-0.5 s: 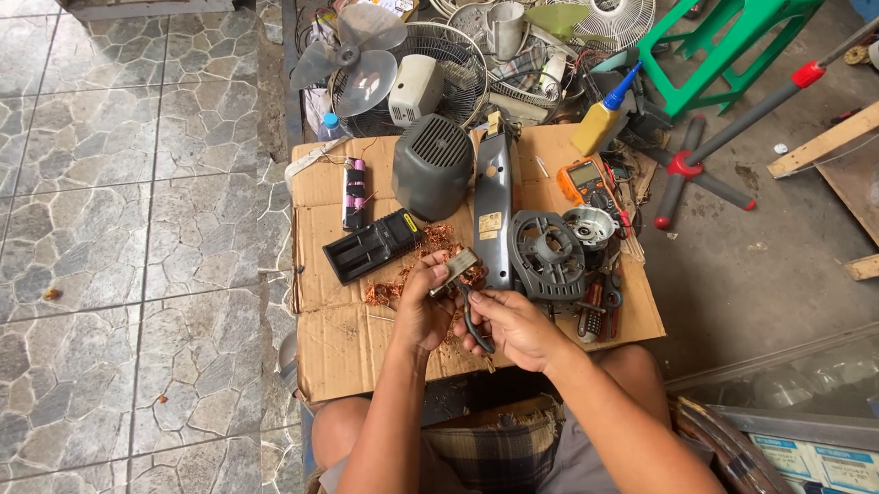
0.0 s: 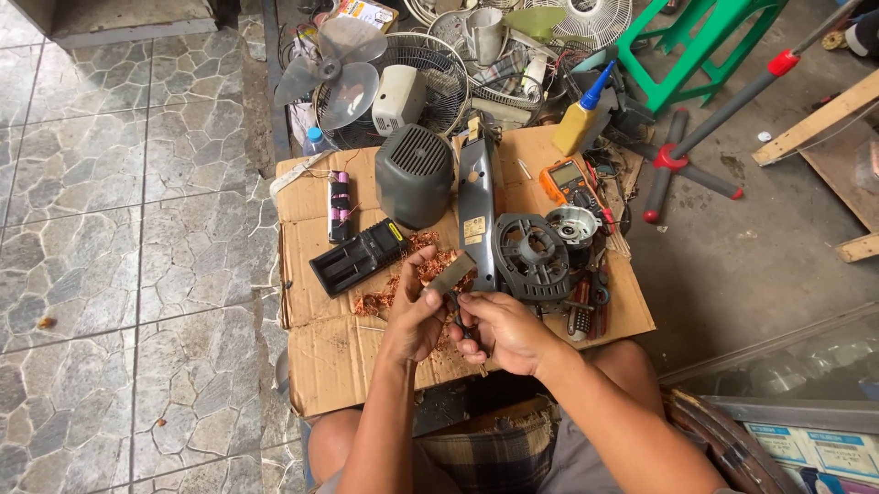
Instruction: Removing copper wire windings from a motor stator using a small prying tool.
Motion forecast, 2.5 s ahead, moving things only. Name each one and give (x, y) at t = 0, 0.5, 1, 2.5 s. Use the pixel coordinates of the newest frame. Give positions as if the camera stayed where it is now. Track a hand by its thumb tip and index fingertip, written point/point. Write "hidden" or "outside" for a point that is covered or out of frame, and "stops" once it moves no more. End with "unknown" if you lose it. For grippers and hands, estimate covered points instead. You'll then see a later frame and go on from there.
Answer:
metal motor stator with copper windings: (452, 273) (457, 270) (413, 254) (420, 260)
black-handled cutting pliers: (460, 318) (458, 297) (456, 302) (442, 317)
left hand: (439, 288)/(437, 244) (438, 275)/(424, 254) (401, 262)/(379, 244) (398, 273)/(391, 241)
right hand: (461, 294)/(465, 318) (458, 305)/(456, 322) (457, 314)/(462, 335) (450, 301)/(435, 323)

